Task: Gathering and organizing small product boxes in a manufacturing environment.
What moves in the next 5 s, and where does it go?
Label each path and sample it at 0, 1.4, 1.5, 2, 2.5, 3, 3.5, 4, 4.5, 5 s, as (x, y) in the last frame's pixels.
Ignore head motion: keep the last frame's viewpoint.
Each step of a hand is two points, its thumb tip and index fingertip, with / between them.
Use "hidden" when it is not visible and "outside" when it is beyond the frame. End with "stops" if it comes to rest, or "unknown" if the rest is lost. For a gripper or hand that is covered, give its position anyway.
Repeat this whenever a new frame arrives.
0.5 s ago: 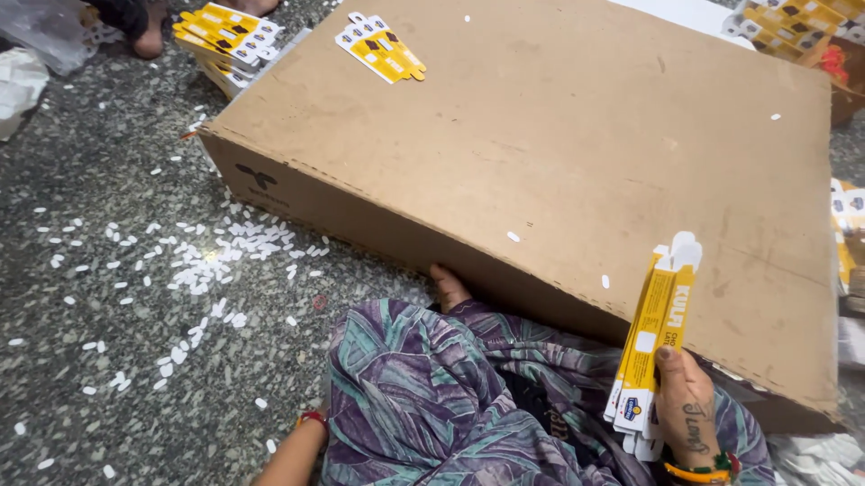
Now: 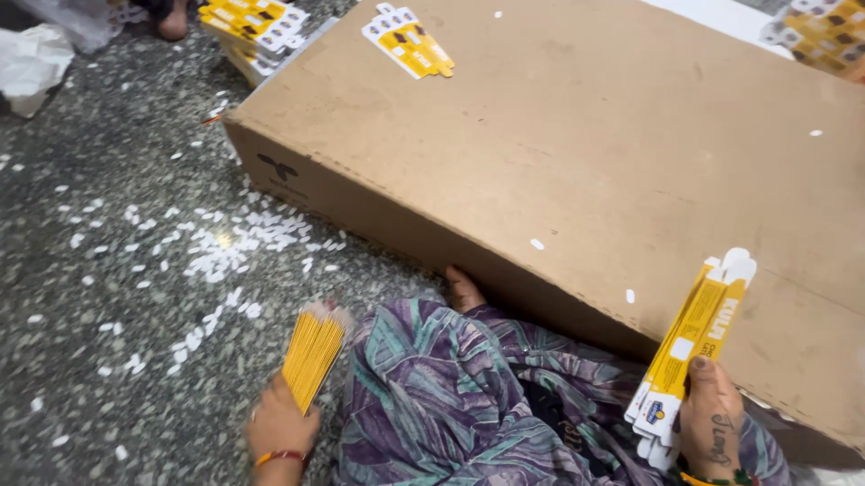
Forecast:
thick stack of flat yellow boxes: (311, 356) (395, 350) (395, 370) (409, 386) (618, 236) (585, 255) (581, 255) (584, 262) (583, 247) (578, 248)
left hand: (312, 406)/(272, 372) (377, 426)/(343, 347) (367, 428)/(352, 356) (405, 430)/(392, 346) (586, 257)/(618, 194) (544, 263)/(563, 211) (565, 290)/(578, 219) (549, 272)/(582, 231) (568, 253)/(589, 223) (568, 255)/(588, 226)
right hand: (701, 361)/(674, 359) (480, 368)/(540, 297) (437, 403)/(465, 309) (441, 390)/(413, 344) (616, 270)/(647, 223) (590, 291)/(615, 230) (585, 287)/(615, 244) (605, 301)/(620, 252) (597, 286)/(614, 238) (598, 243)/(603, 226)

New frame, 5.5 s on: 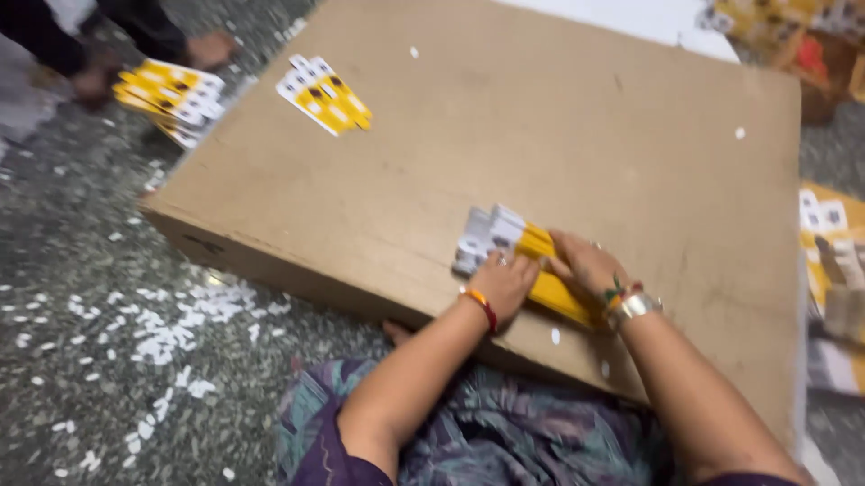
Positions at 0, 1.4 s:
left hand: (522, 284)/(537, 258) (545, 264)/(530, 249)
right hand: (546, 260)/(549, 233) (580, 303)/(572, 273)

